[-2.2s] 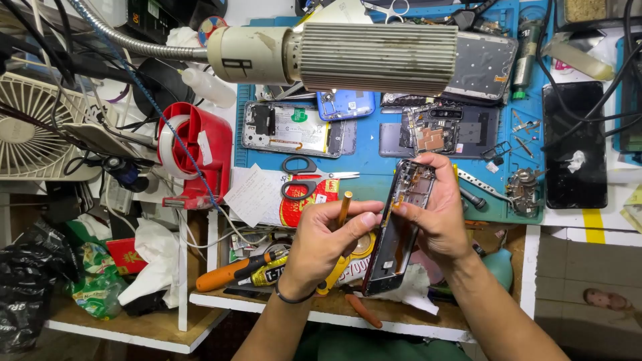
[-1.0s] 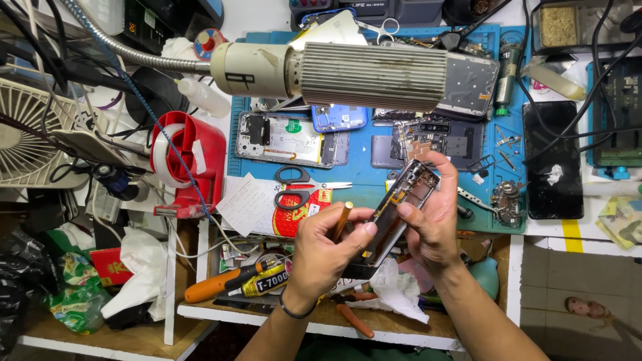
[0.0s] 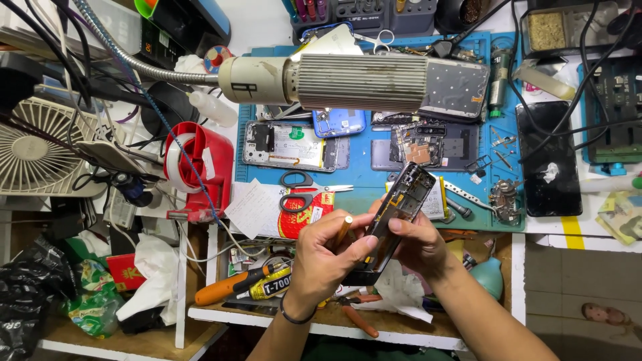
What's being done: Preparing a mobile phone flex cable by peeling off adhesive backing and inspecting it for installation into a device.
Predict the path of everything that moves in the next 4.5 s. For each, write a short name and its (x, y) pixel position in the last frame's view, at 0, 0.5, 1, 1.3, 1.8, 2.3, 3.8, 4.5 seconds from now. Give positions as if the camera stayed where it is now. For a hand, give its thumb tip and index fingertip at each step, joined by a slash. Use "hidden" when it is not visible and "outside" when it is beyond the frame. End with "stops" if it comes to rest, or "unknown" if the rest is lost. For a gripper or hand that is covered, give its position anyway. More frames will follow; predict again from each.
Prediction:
opened black phone frame with orange ribbon: (391, 223) (396, 217) (407, 209) (400, 213) (396, 212) (390, 212) (389, 212) (389, 228)
slim gold-handled precision tool: (341, 234) (330, 234) (319, 255) (366, 271) (368, 269) (370, 268) (370, 268) hidden
left hand: (373, 239)/(374, 215) (359, 238)/(361, 211) (328, 261)/(330, 242) (357, 278)/(361, 266) (374, 253)/(368, 240) (379, 201)/(377, 191) (369, 199)/(370, 198) (355, 239)/(348, 240)
right hand: (389, 222)/(374, 223) (398, 217)/(392, 215) (413, 210)/(412, 196) (406, 213)/(399, 204) (387, 218)/(383, 227) (363, 218)/(364, 206) (367, 214)/(365, 210) (385, 230)/(384, 215)

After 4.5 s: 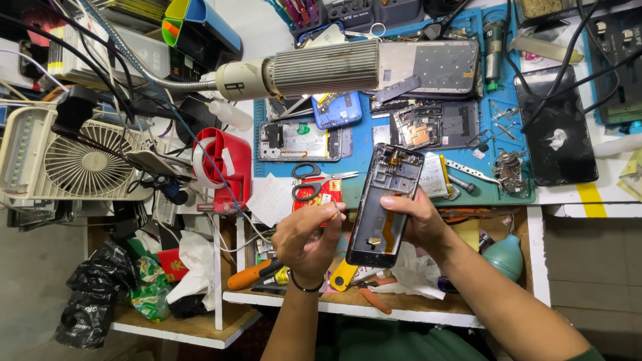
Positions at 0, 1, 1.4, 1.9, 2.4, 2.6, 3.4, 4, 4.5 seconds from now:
opened black phone frame with orange ribbon: (385, 206) (378, 211) (373, 209) (373, 211) stops
small thin flex cable: (336, 210) (349, 207) (346, 206) (343, 209) (357, 208) (360, 207) (364, 199) (364, 197) (360, 201)
left hand: (346, 214)/(339, 214) (355, 221)/(359, 213) (352, 218)/(355, 213) (350, 219)/(349, 216) (357, 218)/(362, 213) (359, 216)/(365, 210) (369, 212)/(364, 206) (358, 205)/(363, 209) (349, 200)/(354, 198)
right hand: (381, 208)/(379, 194) (369, 206)/(363, 191) (364, 209)/(377, 169) (374, 200)/(392, 148) (361, 216)/(355, 210) (359, 215)/(356, 214) (364, 203)/(362, 207) (366, 204)/(361, 203) (364, 209)/(364, 210)

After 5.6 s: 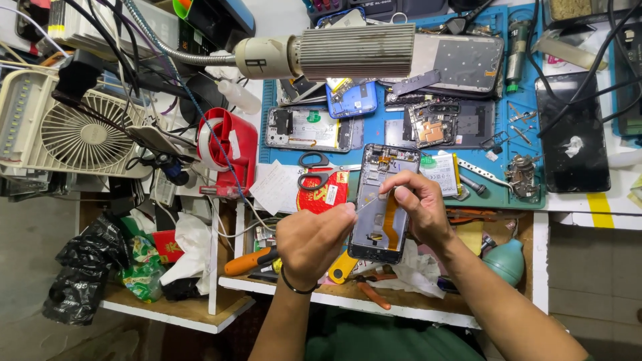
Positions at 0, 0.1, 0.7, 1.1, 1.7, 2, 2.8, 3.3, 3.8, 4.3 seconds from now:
left hand: (352, 219)/(357, 213) (351, 233)/(367, 228) (351, 231)/(359, 231) (355, 207)/(355, 214) (366, 210)/(363, 213) (368, 209)/(365, 211) (369, 212)/(366, 205) (365, 208)/(368, 210) stops
right hand: (393, 190)/(377, 192) (392, 191)/(375, 192) (390, 198)/(376, 197) (380, 204)/(373, 196) (380, 197)/(373, 198) (377, 195)/(373, 197) (375, 193)/(373, 196) (379, 192)/(372, 195) stops

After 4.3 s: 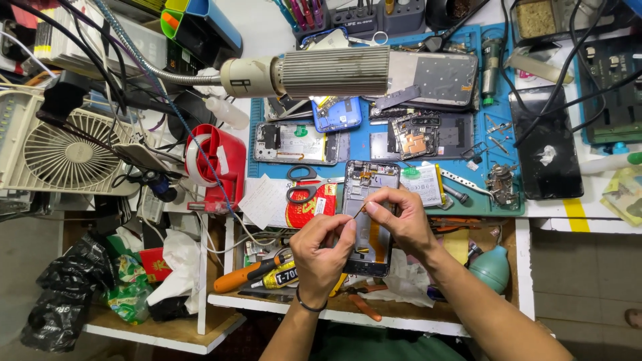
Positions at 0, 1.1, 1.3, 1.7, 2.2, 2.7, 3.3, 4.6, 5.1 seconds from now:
opened black phone frame with orange ribbon: (368, 218) (367, 219) (369, 217) (388, 203) (427, 245) (383, 262) (383, 257) (412, 202) (415, 190)
small thin flex cable: (360, 211) (325, 208) (319, 209) (316, 215) (324, 226) (349, 245) (362, 252) hidden hidden
left hand: (352, 222)/(353, 222) (321, 212)/(328, 215) (313, 214)/(321, 217) (308, 226)/(314, 228) (316, 233)/(328, 234) (342, 250)/(341, 253) (348, 256)/(352, 253) (367, 212)/(368, 213) (355, 205)/(358, 208)
right hand: (367, 207)/(365, 211) (356, 208)/(350, 200) (361, 206)/(356, 200) (381, 197)/(378, 188) (426, 238)/(426, 226) (373, 254)/(373, 240) (369, 244)/(372, 245) (434, 215)/(426, 206) (453, 216)/(444, 203)

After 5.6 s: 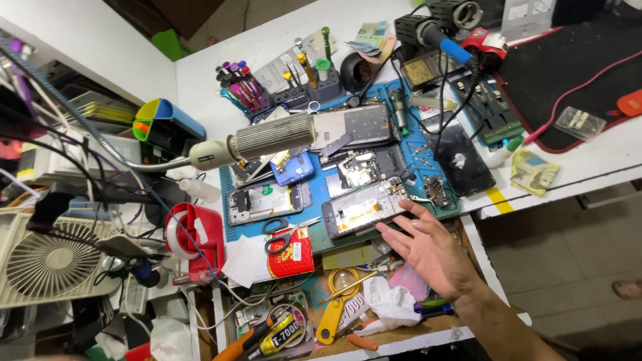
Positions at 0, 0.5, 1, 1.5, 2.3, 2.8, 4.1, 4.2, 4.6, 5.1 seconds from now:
small thin flex cable: hidden (335, 273) (325, 263) (342, 245) (336, 248) (335, 251) (337, 250) (340, 251) (336, 254) (332, 250)
right hand: (414, 221)/(402, 201) (383, 269)/(367, 247) (323, 271)/(324, 272) (340, 254)/(347, 261) (340, 254)/(343, 255) (341, 252)/(342, 255) (336, 258)/(340, 264) (335, 260)/(339, 266) (336, 262)/(337, 269) (345, 244)/(345, 258)

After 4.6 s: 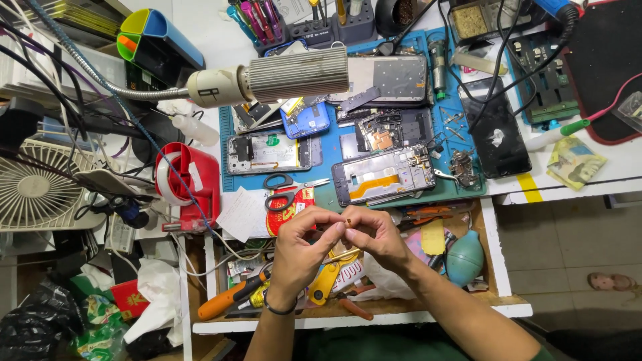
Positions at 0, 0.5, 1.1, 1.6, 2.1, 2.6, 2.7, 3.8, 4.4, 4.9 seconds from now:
left hand: (344, 225)/(345, 217) (335, 218)/(336, 217) (341, 228)/(339, 225) (339, 236)/(344, 230) (342, 236)/(342, 232) (332, 230)/(332, 226) (328, 229)/(328, 224) (333, 218)/(337, 216) stops
right hand: (344, 231)/(344, 238) (357, 213)/(354, 227) (360, 209)/(357, 226) (360, 213)/(357, 229) (357, 215)/(355, 229) (355, 219)/(354, 230) (353, 222)/(352, 233) (344, 221)/(347, 231) stops

